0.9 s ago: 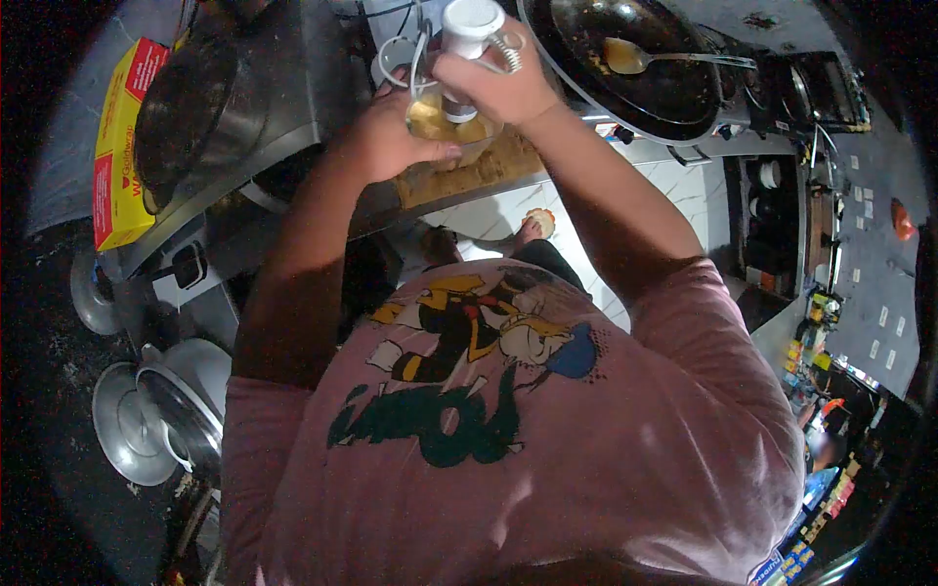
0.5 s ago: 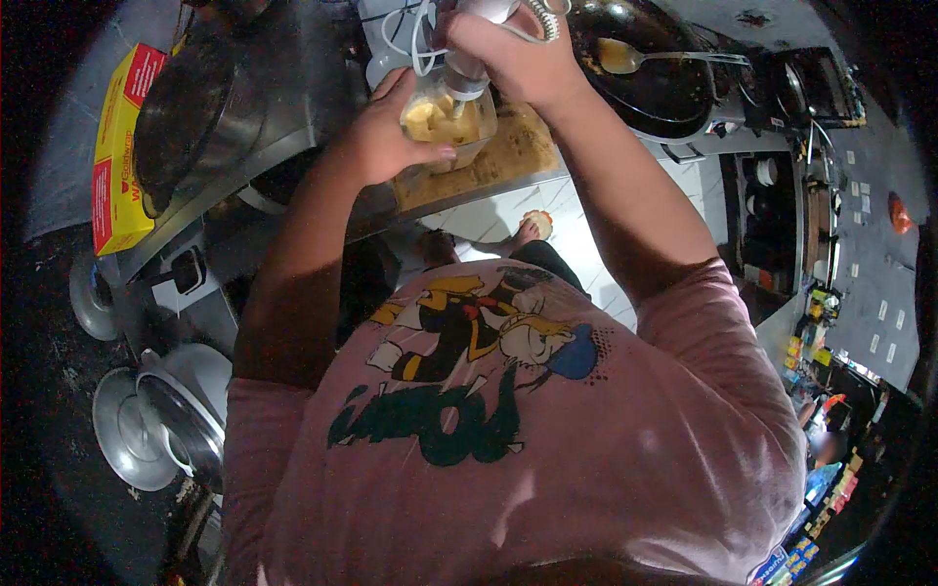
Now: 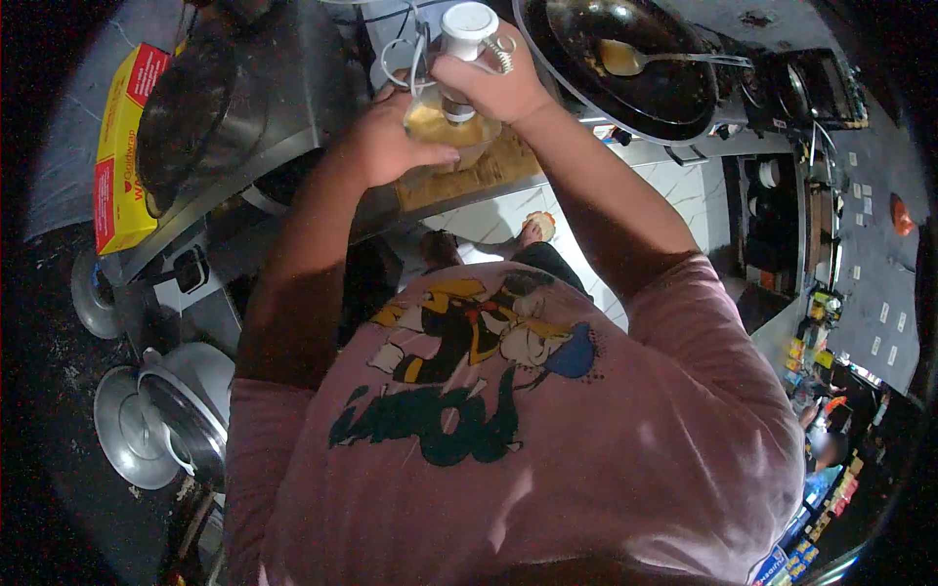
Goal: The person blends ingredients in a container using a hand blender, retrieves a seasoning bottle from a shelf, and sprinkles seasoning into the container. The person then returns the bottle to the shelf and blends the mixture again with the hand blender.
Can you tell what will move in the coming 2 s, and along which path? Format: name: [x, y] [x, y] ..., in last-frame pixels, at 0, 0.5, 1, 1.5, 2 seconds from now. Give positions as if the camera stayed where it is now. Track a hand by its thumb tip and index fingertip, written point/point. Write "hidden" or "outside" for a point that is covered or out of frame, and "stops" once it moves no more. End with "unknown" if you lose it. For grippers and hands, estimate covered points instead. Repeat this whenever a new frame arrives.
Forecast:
white hand blender: [463, 67] [470, 49] [468, 64] [473, 49] [449, 69]
right hand: [440, 60]/[448, 45] [453, 40]/[463, 30] [447, 56]/[448, 39] [461, 35]/[470, 27] [424, 68]/[425, 51]

